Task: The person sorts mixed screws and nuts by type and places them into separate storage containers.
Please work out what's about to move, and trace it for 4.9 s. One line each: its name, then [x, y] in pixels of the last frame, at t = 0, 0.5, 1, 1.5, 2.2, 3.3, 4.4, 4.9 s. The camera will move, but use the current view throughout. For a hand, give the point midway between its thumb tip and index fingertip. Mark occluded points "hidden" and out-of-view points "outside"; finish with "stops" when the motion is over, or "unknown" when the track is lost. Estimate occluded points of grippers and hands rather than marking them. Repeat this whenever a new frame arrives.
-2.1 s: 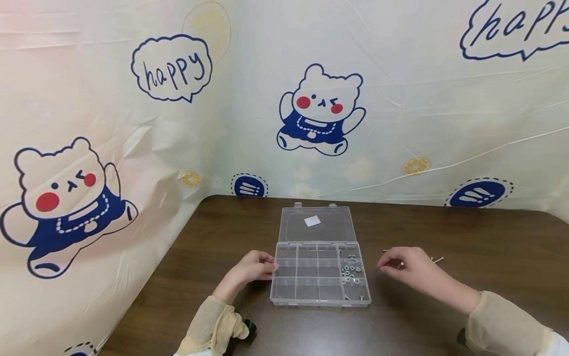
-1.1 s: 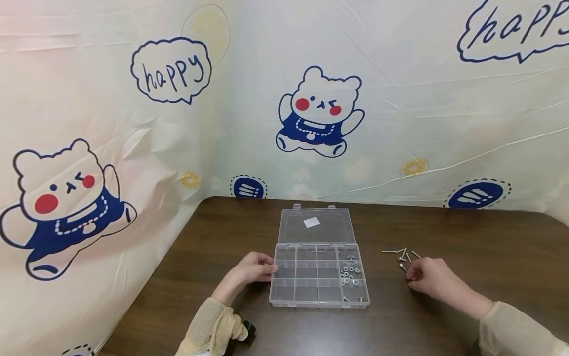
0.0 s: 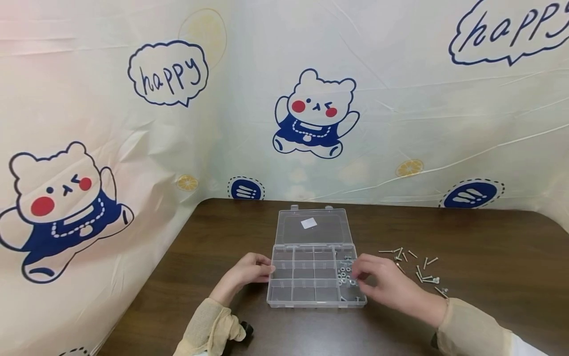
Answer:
short silver screw: [355, 280] [351, 291] [351, 291] [351, 291] [351, 291] hidden hidden hidden
short silver screw: [397, 260] [397, 260] [397, 260] [397, 260] [393, 259] [352, 280] [355, 290] hidden
right hand: [349, 281] [364, 259] [378, 244] [387, 255] [384, 260] [348, 282] [387, 270] [432, 281]

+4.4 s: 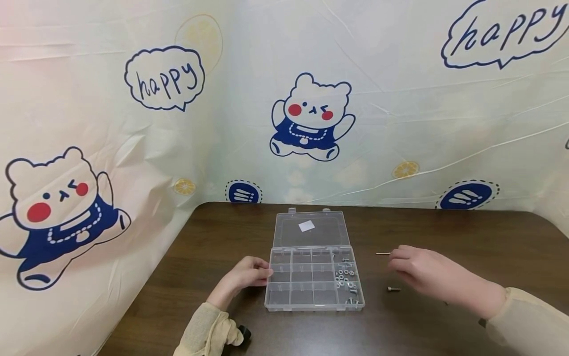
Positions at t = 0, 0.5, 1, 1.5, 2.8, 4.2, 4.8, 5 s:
short silver screw: [443, 291] [443, 291] [435, 287] [411, 274] [358, 281] hidden hidden hidden
short silver screw: hidden hidden hidden hidden hidden [427, 273] [404, 265] [385, 265]
right hand: [384, 271] [429, 281] [431, 291] [406, 280] [355, 284] [424, 280] [397, 267] [378, 268]

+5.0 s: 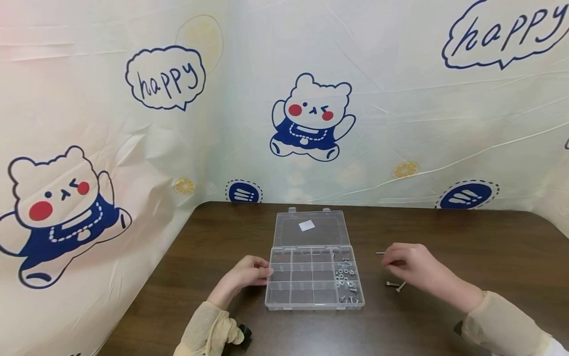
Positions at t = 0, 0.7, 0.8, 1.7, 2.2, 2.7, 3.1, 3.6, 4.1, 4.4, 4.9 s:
medium hex bolt: [392, 285] hidden hidden [386, 283] [380, 281] [355, 272] [335, 284] [317, 299] stops
short silver screw: [385, 265] [354, 280] [353, 292] hidden hidden hidden hidden hidden hidden hidden hidden
right hand: [378, 268] [350, 283] [351, 284] [378, 284] [374, 281] [347, 275] [326, 283] [328, 280] [361, 283] [381, 288] [390, 292]

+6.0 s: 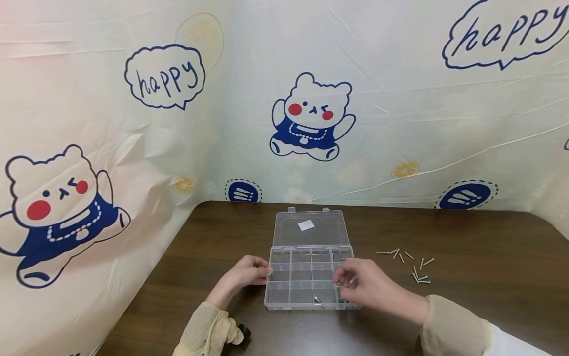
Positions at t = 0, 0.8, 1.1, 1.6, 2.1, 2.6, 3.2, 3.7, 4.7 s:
long hex bolt: [337, 285] [325, 295] stops
long thin silver screw: [382, 252] [382, 252] [381, 252] [380, 252] [379, 253] [376, 254] [348, 254] [328, 258] [320, 275]
right hand: [334, 288] [326, 280] [338, 272] [359, 256] [370, 252] [369, 255] [343, 255] [322, 259] [346, 257]

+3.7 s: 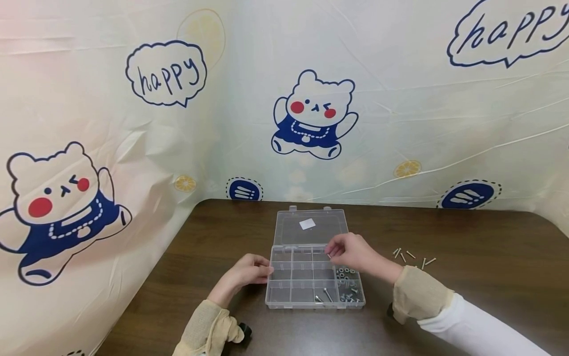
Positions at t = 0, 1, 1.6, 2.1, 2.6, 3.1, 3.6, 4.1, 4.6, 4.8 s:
long thin silver screw: [330, 257] [322, 275] stops
long thin silver screw: [429, 261] [429, 261] [429, 261] [429, 261] [427, 262] [416, 255] [377, 240] [332, 249] [319, 278] [319, 278]
right hand: [324, 258] [347, 256] [386, 248] [411, 255] [420, 260] [409, 255] [372, 244] [329, 251] [324, 259] [338, 256]

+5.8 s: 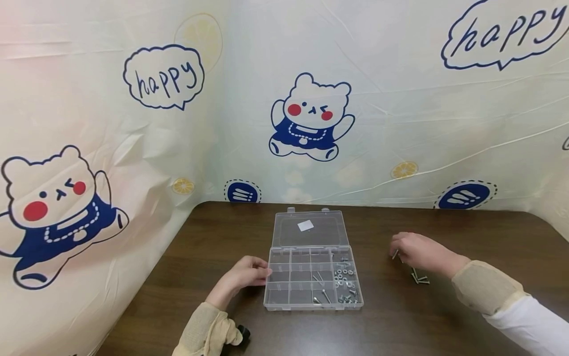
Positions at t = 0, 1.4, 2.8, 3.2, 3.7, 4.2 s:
thin silver screw: [395, 254] [363, 248] [324, 276] stops
right hand: [390, 256] [356, 249] [347, 256] [375, 250] [401, 258] [406, 268]

